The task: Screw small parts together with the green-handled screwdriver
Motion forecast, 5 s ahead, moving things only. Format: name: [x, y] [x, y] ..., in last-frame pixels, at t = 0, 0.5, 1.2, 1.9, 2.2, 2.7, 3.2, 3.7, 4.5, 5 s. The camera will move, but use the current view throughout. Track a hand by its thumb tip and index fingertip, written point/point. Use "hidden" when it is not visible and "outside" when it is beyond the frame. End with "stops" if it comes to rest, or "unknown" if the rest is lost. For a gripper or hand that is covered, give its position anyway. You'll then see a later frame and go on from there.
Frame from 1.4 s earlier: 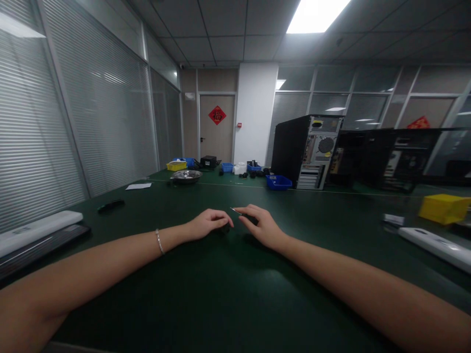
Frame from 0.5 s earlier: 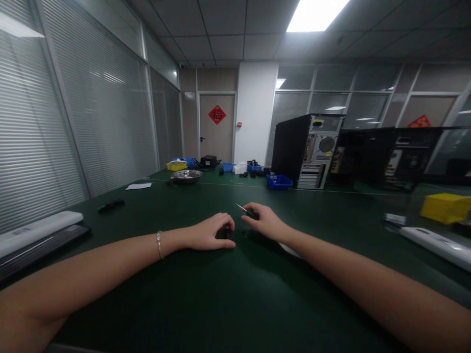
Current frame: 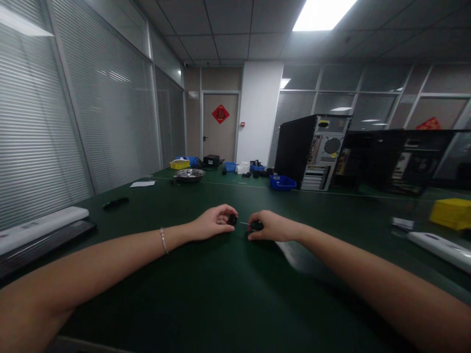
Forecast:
green-handled screwdriver: [254, 226] [253, 217] [252, 221] [248, 225] [246, 233] [250, 233] [256, 217] [255, 220] stops
left hand: [233, 231]/[239, 216] [239, 233]/[240, 215] [243, 237]/[242, 219] [243, 226]/[248, 217] [194, 190]/[195, 185] [182, 191]/[182, 191] [245, 225]/[248, 221] [239, 216]/[243, 210] [239, 217]/[244, 216] [240, 216]/[244, 215]
right hand: [251, 241]/[248, 233] [245, 224]/[243, 215] [245, 229]/[243, 220] [242, 234]/[239, 222] [243, 241]/[235, 225] [247, 240]/[239, 231] [253, 221]/[246, 209] [251, 224]/[242, 212] stops

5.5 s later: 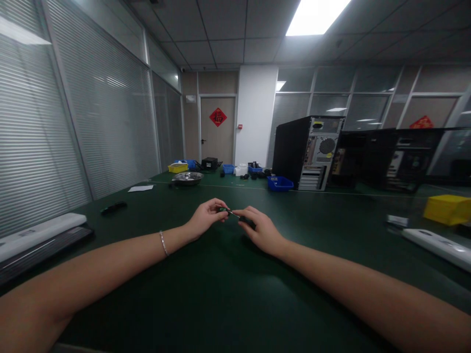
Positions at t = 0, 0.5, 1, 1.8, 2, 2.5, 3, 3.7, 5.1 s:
small black plastic part: [223, 210] [226, 212] [227, 215] [224, 221] [225, 221] [225, 218] stops

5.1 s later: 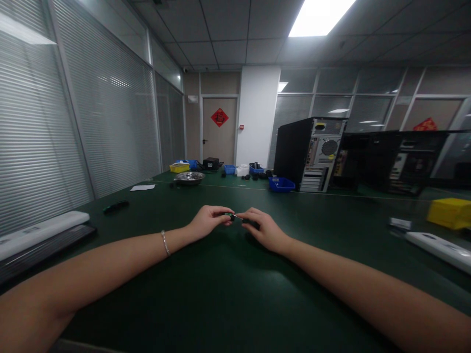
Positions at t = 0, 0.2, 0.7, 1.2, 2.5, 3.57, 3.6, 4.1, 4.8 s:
small black plastic part: [230, 217] [230, 217] [231, 217] [231, 216] [230, 217] [231, 219] [231, 219] [228, 219] [233, 234]
left hand: [231, 219]/[236, 214] [231, 219]/[236, 213] [232, 219]/[237, 214] [231, 218]/[236, 213] [232, 220]/[236, 214] [232, 222]/[237, 216] [232, 221]/[237, 216] [231, 218]/[238, 216] [241, 232]/[246, 233]

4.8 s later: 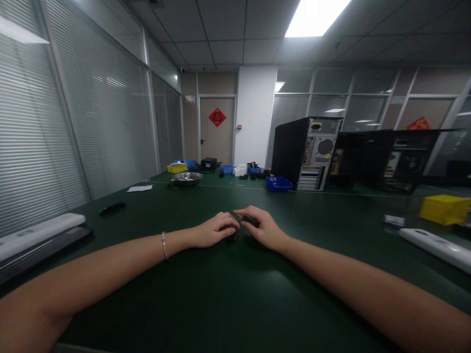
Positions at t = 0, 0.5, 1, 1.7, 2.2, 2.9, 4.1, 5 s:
green-handled screwdriver: [248, 220] [245, 223] [241, 228] [243, 219] [242, 222] [245, 228] [246, 223] [247, 222]
small black plastic part: [229, 232] [223, 227] [223, 222] [229, 222] [230, 221] hidden hidden hidden
left hand: [236, 231]/[241, 232] [228, 238]/[232, 224] [224, 234]/[229, 219] [232, 235]/[238, 219] [234, 227]/[239, 221] unknown
right hand: [244, 224]/[235, 213] [238, 232]/[238, 225] [235, 241]/[237, 235] [236, 230]/[235, 221] [234, 229]/[234, 223] [243, 236]/[235, 227] [241, 225]/[233, 217] [241, 226]/[233, 215]

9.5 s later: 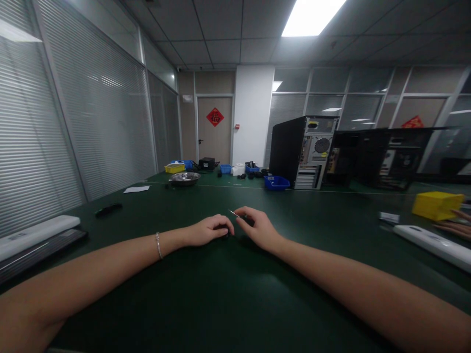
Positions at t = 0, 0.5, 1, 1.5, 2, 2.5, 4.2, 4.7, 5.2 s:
green-handled screwdriver: [245, 219] [243, 219] [240, 225] [242, 225] [242, 225] [244, 217] [240, 229] [241, 218] [239, 224]
small black plastic part: [223, 230] [225, 233] [221, 231] [223, 233] [224, 233] [223, 220] hidden hidden hidden
small black plastic part: hidden hidden hidden hidden hidden hidden [144, 187] [219, 218] [218, 218]
left hand: [228, 232]/[234, 235] [231, 235]/[237, 229] [228, 245]/[230, 232] [229, 247]/[235, 234] [228, 243]/[233, 230] [225, 231]/[229, 216] [153, 183]/[159, 185] [220, 221]/[224, 218] [219, 224]/[224, 218]
right hand: [239, 220]/[234, 216] [238, 221]/[233, 217] [235, 242]/[232, 230] [236, 244]/[235, 235] [236, 243]/[234, 234] [234, 226]/[234, 220] [233, 235]/[226, 226] [237, 221]/[232, 212] [235, 228]/[225, 220]

